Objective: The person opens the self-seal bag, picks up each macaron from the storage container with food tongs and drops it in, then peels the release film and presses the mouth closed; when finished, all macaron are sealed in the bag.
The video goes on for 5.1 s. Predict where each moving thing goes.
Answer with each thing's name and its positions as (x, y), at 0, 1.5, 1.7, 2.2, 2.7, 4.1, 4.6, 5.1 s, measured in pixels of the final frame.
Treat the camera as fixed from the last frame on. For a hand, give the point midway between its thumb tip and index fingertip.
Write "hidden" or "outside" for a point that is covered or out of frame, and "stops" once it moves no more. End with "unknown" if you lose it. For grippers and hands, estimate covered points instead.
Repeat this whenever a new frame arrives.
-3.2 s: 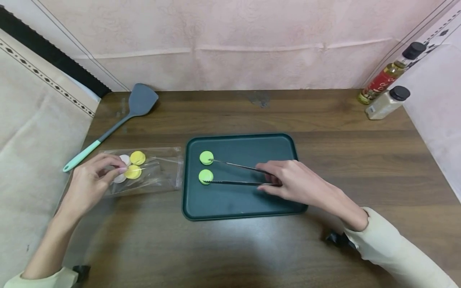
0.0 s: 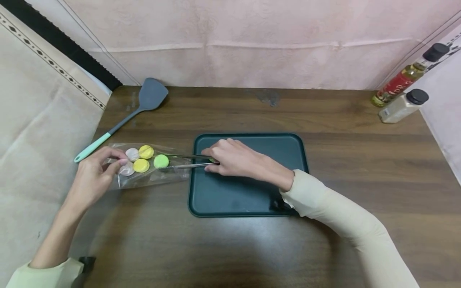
metal food tongs: (194, 161) (250, 152) (252, 156) (250, 157) (245, 157) (203, 157) (190, 154) (189, 154)
green macaron: (214, 155) (214, 155) (214, 155) (213, 153) (207, 153) (170, 156) (160, 150) (159, 150)
left hand: (125, 161) (128, 161) (127, 161) (129, 162) (129, 161) (128, 161) (132, 161) (135, 160)
right hand: (201, 163) (254, 157) (259, 160) (256, 160) (251, 160) (211, 159) (199, 157) (198, 156)

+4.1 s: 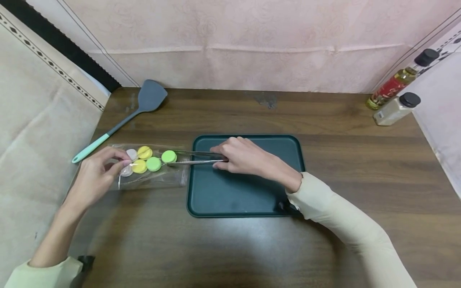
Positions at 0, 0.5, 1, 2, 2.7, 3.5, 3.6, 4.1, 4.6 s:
metal food tongs: (202, 158) (189, 155) (188, 155) (303, 168) (347, 185) (340, 186) (339, 191) stops
green macaron: (169, 157) (159, 151) stops
left hand: (126, 161) (131, 162) (134, 161) (135, 162) (133, 163) (134, 164) (137, 166) (167, 143) (172, 147)
right hand: (210, 160) (198, 157) (196, 157) (296, 171) (344, 182) (334, 176) (333, 177) (322, 179) (219, 268)

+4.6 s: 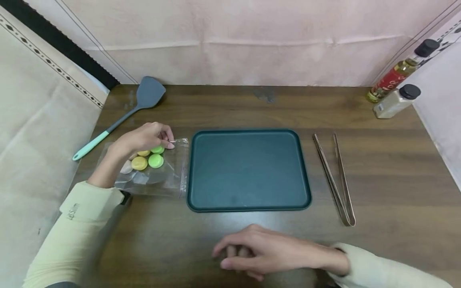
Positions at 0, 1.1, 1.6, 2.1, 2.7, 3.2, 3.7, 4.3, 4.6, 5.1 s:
clear self-seal bag: (151, 168) (150, 170) (149, 167) (142, 174) (163, 175) (190, 191) (241, 206) (243, 195) (247, 191) (249, 192)
green macaron: (156, 161) (156, 161) (154, 160) (145, 168) (155, 185) (181, 203) (225, 220) (229, 209) (232, 204) (233, 203)
green macaron: (158, 149) (158, 149) (153, 147) (129, 160) (142, 174) (163, 199) (210, 220) (215, 207) (219, 202) (220, 202)
left hand: (171, 144) (170, 142) (162, 138) (124, 142) (121, 155) (132, 178) (193, 203) (202, 180) (216, 178) (214, 172)
right hand: (218, 261) (152, 199) (153, 195) (168, 198) (209, 182) (245, 190) (294, 201) (291, 190) (290, 182) (297, 179)

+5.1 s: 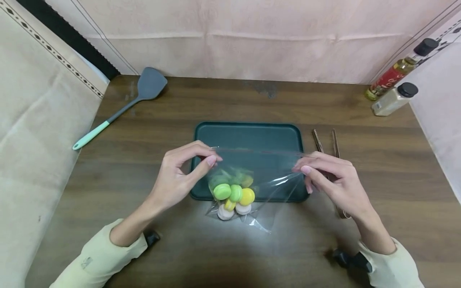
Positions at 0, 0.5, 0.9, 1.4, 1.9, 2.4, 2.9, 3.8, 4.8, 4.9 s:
clear self-seal bag: (251, 182) (248, 185) (240, 192) (238, 193) (239, 197) (238, 197) (239, 196) (243, 186) stops
thin release film strip: hidden hidden hidden hidden hidden hidden hidden (286, 137) (327, 132) (327, 132)
left hand: (217, 162) (221, 155) (223, 159) (223, 162) (225, 168) (225, 168) (224, 168) (216, 161) stops
right hand: (298, 171) (295, 154) (223, 160) (226, 157) (225, 162) (229, 160) (232, 156) (302, 131) (365, 118) (366, 116)

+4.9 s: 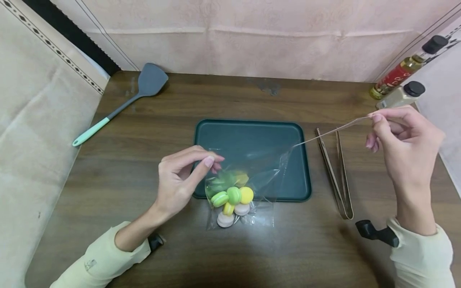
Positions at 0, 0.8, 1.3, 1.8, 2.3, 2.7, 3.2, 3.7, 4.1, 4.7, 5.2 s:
green macaron: (219, 198) (220, 197) (217, 196) (217, 196) (217, 196) (216, 195) (218, 193) (219, 190) (223, 190) (222, 194) (222, 195)
thin release film strip: (331, 131) (338, 125) (326, 171) (323, 174) (311, 148) stops
left hand: (216, 161) (218, 163) (218, 162) (219, 162) (218, 162) (217, 158) (212, 153) (204, 147) (211, 155) (207, 162) (207, 168)
right hand: (372, 116) (378, 111) (323, 136) (313, 141) (310, 129) (276, 143) (275, 150) (283, 159) (284, 156) (289, 160) (292, 170)

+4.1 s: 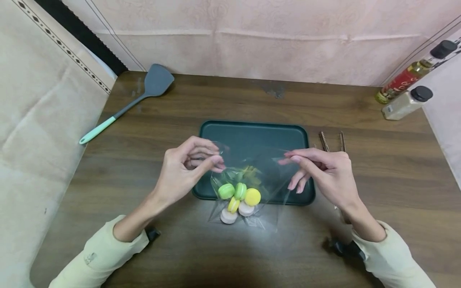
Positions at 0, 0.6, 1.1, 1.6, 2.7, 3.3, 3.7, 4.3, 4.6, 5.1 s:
clear self-seal bag: (249, 185) (248, 190) (249, 190) (249, 192) (245, 197) (245, 197) (245, 196) (247, 195) (249, 195) (251, 198)
green macaron: (240, 191) (239, 193) (239, 195) (241, 194) (241, 194) (241, 197) (241, 196) (241, 196) (242, 196) (242, 203)
left hand: (215, 156) (211, 162) (211, 169) (214, 171) (223, 163) (222, 168) (220, 166) (218, 167) (217, 167) (214, 174)
right hand: (288, 159) (293, 163) (296, 173) (299, 176) (236, 170) (243, 176) (261, 178) (279, 183) (291, 183) (305, 195)

